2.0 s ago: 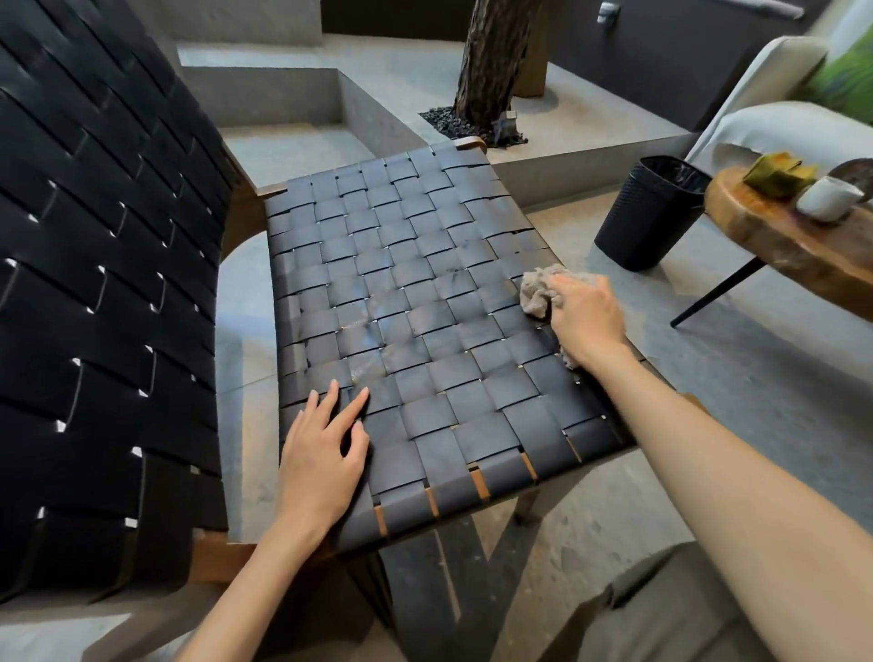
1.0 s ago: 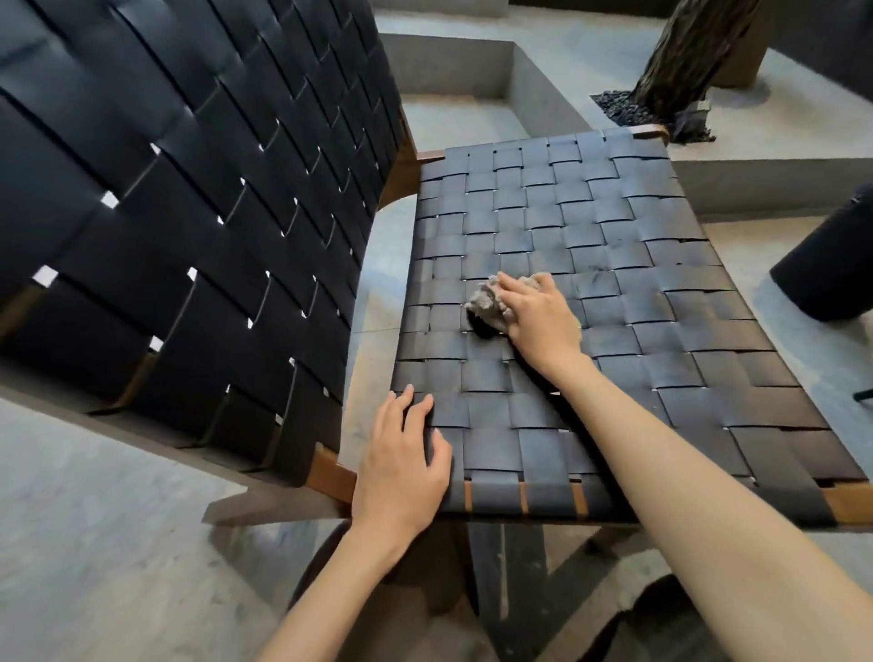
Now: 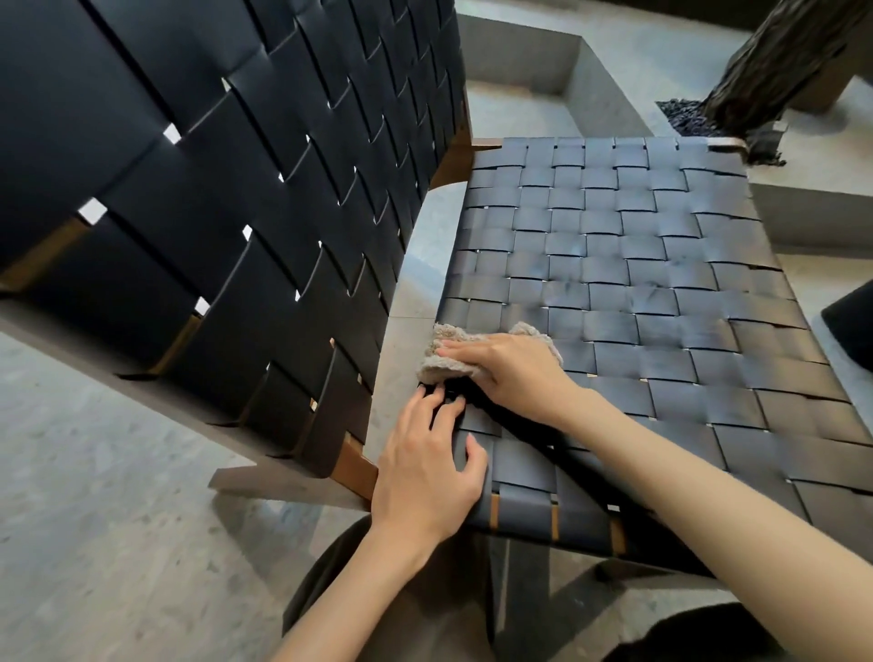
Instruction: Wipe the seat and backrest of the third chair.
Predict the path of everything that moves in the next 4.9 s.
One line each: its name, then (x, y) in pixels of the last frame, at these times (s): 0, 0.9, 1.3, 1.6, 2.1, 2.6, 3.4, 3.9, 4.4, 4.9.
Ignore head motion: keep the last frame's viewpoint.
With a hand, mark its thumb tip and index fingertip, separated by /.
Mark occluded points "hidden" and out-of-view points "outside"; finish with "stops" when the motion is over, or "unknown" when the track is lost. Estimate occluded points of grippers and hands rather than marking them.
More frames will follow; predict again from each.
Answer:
grey cleaning cloth: (477, 349) (528, 383) (485, 343) (474, 384) (623, 381) (563, 371) (596, 339) (668, 314) (755, 306) (770, 299)
left hand: (474, 434)/(463, 389) (470, 443)/(472, 429) (457, 508)/(466, 458) (444, 524)/(456, 477) (462, 478)/(469, 442) (458, 372)/(445, 335) (484, 325)/(467, 292) (484, 302)/(451, 274) stops
right hand: (474, 364)/(439, 351) (525, 363)/(531, 372) (446, 351)/(429, 330) (451, 398)/(419, 371) (606, 389)/(575, 348) (552, 369)/(535, 331) (576, 355)/(576, 308) (653, 297)/(643, 281) (725, 292)/(718, 268) (765, 302)/(758, 267)

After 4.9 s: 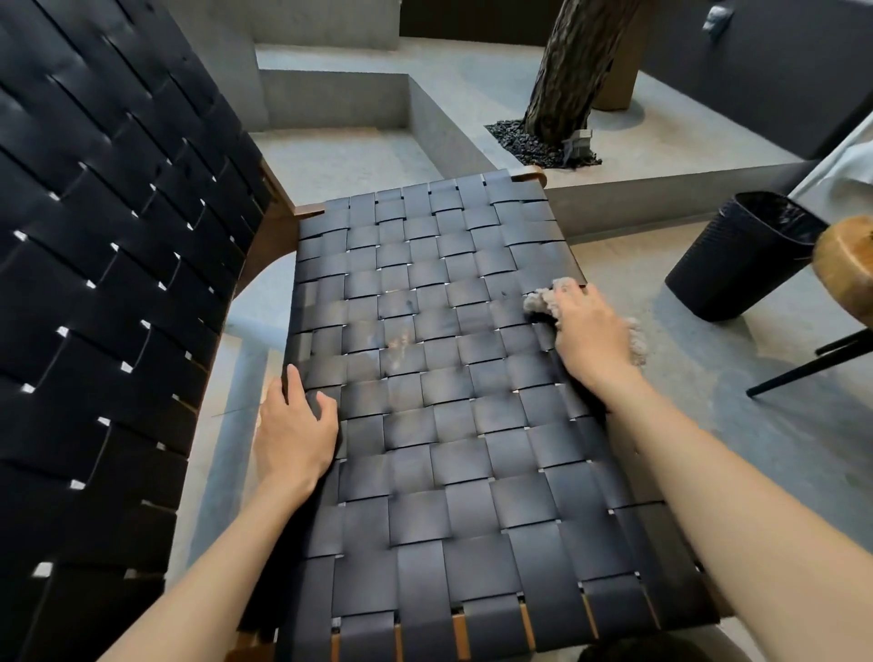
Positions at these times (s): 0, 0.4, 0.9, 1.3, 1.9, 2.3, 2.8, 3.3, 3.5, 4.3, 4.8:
grey cleaning cloth: (580, 317) (468, 343) (550, 311) (525, 324) (590, 326) (413, 367) (429, 323) (407, 332) (380, 357) (342, 321) (329, 335)
left hand: (319, 393)/(286, 367) (319, 392)/(286, 366) (321, 391)/(288, 364) (314, 391)/(286, 365) (315, 393)/(288, 367) (312, 395)/(288, 368) (297, 392)/(287, 367) (298, 392)/(287, 365) (298, 392)/(288, 366) (285, 407)/(270, 382) (269, 422)/(269, 405)
right hand: (576, 322)/(565, 289) (427, 347)/(426, 329) (540, 311)/(539, 289) (519, 326)/(498, 302) (585, 339)/(572, 310) (401, 374)/(384, 358) (411, 323)/(397, 316) (391, 337)/(377, 324) (384, 375)/(355, 370) (333, 324)/(314, 327) (306, 332)/(288, 345)

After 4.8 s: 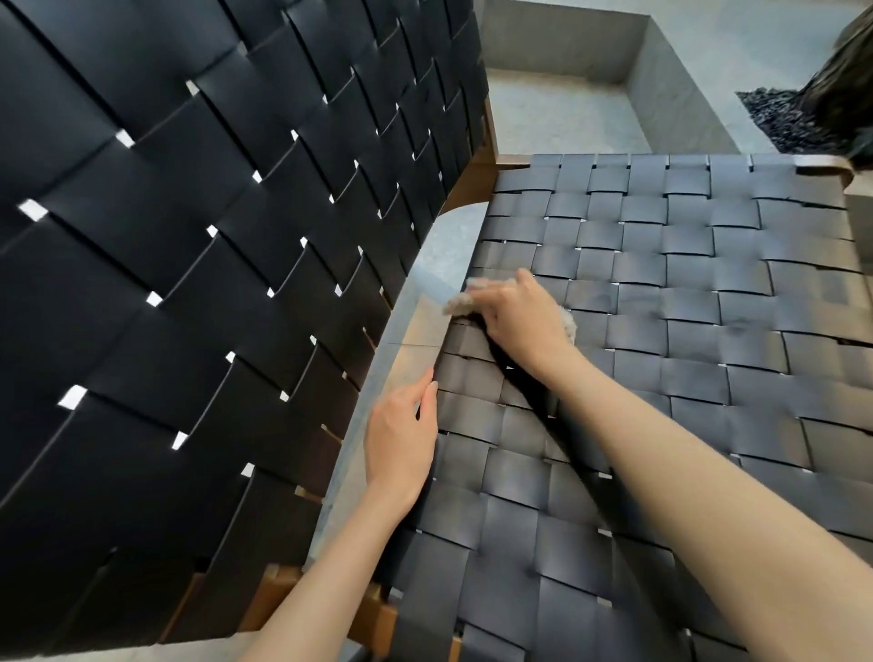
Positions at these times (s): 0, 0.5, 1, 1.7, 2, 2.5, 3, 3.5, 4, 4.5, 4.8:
grey cleaning cloth: (505, 306) (492, 307) (546, 388) (597, 285) (622, 283) (586, 266) (551, 242) (532, 209) (588, 201) (581, 204) (528, 188)
left hand: (430, 380)/(431, 361) (429, 379)/(431, 361) (434, 380)/(433, 355) (487, 305)/(476, 272) (504, 284)/(490, 251) (507, 285)/(495, 249) (509, 284)/(492, 245) (502, 282)/(475, 249) (497, 287)/(515, 254) (512, 280)/(517, 245) (511, 280)/(513, 246)
right hand: (485, 296)/(459, 303) (470, 301)/(447, 309) (535, 390)/(507, 379) (582, 292)/(557, 279) (595, 290)/(567, 275) (562, 266)/(538, 264) (537, 242)/(513, 228) (505, 220)/(484, 209) (551, 197)/(537, 192) (568, 207)/(553, 166) (511, 190)/(493, 183)

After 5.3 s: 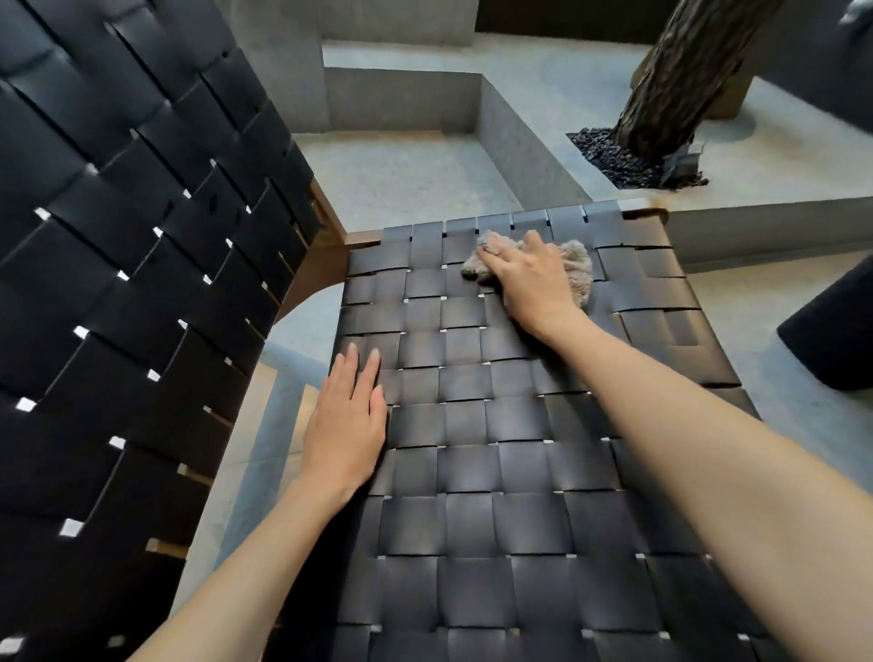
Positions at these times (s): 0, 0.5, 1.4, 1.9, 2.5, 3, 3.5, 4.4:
grey cleaning cloth: (532, 268) (527, 355) (711, 362) (667, 315) (448, 308) (498, 306) (467, 275) (512, 390)
left hand: (377, 384)/(371, 344) (449, 383)/(443, 341) (440, 400)/(438, 359) (431, 412)/(442, 368) (394, 384)/(388, 342) (392, 384)/(385, 340) (394, 384)/(388, 340) (391, 409)/(382, 364)
right hand: (513, 274)/(489, 251) (509, 376)/(475, 354) (638, 371)/(650, 323) (634, 315)/(622, 279) (422, 332)/(397, 321) (483, 323)/(453, 312) (449, 279)/(421, 250) (493, 428)/(459, 405)

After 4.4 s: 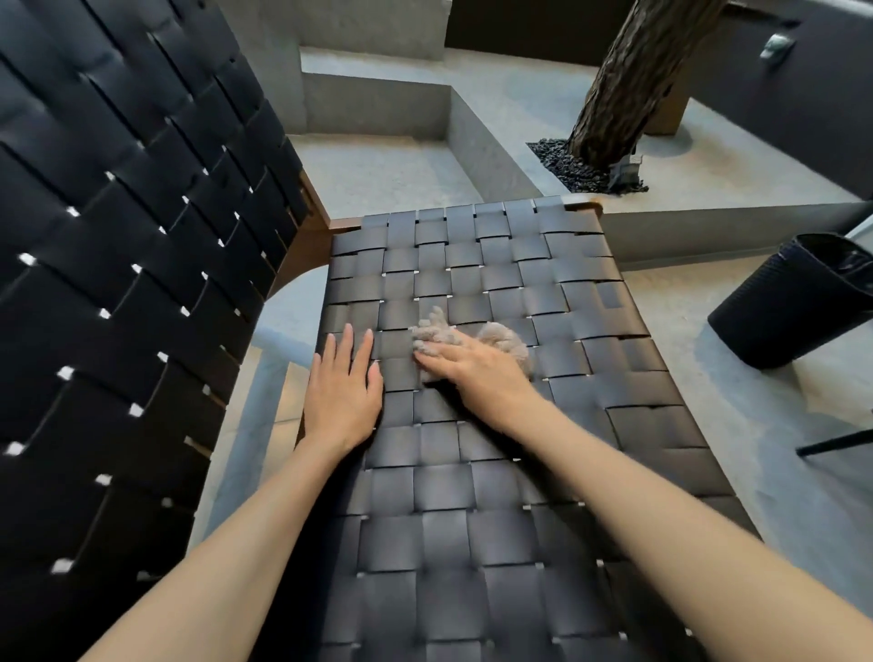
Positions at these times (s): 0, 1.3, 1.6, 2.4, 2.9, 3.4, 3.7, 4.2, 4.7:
grey cleaning cloth: (472, 341) (559, 450) (531, 498) (567, 638) (522, 543) (463, 573) (475, 580) (459, 604) outside
left hand: (372, 362)/(364, 326) (344, 493)/(335, 445) (342, 492)/(336, 443) (374, 544)/(371, 484) (376, 538)/(372, 479) (389, 582)/(377, 517) (399, 601)/(380, 550) (425, 645)/(382, 536) unknown
right hand: (456, 370)/(429, 356) (557, 466)/(521, 408) (502, 519)/(490, 451) (526, 644)/(505, 550) (495, 553)/(453, 487) (426, 621)/(432, 479) (499, 563)/(493, 486) (515, 554)/(497, 554) unknown

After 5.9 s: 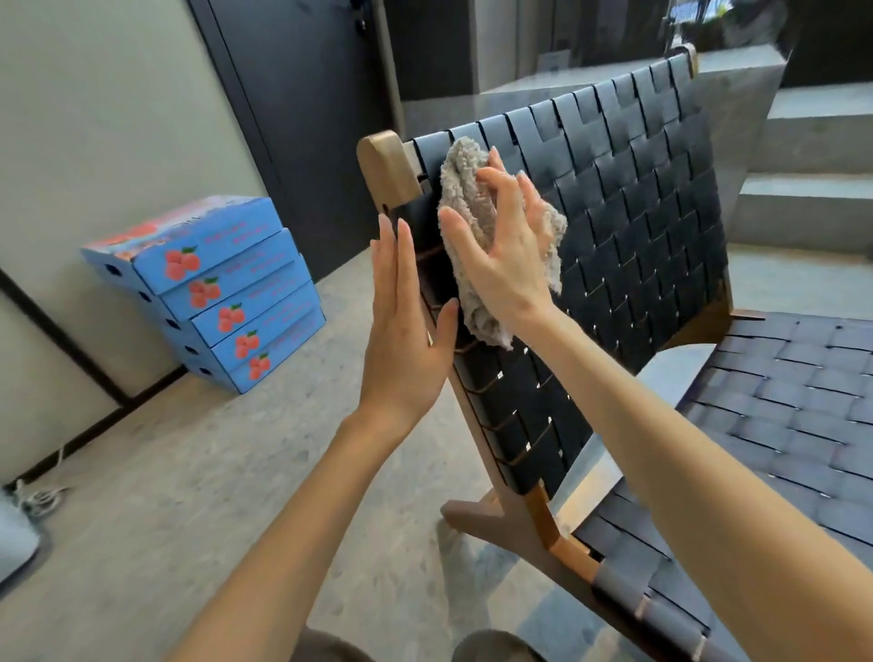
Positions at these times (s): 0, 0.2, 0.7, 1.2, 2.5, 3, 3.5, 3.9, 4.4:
grey cleaning cloth: (491, 243) (493, 241) (547, 335) (537, 333) (565, 157) (574, 226) (559, 154) (600, 259) (575, 168)
left hand: (456, 290)/(403, 221) (458, 280)/(397, 215) (455, 286)/(402, 235) (457, 320)/(409, 262) (442, 191)/(358, 158) (452, 229)/(389, 194) (447, 232)/(386, 193) stops
right hand: (445, 211)/(467, 177) (467, 232)/(475, 170) (541, 337)/(536, 277) (538, 332)/(525, 285) (567, 146)/(556, 93) (560, 248)/(546, 195) (541, 146)/(523, 90) (594, 266)/(569, 232) (565, 195)/(549, 139)

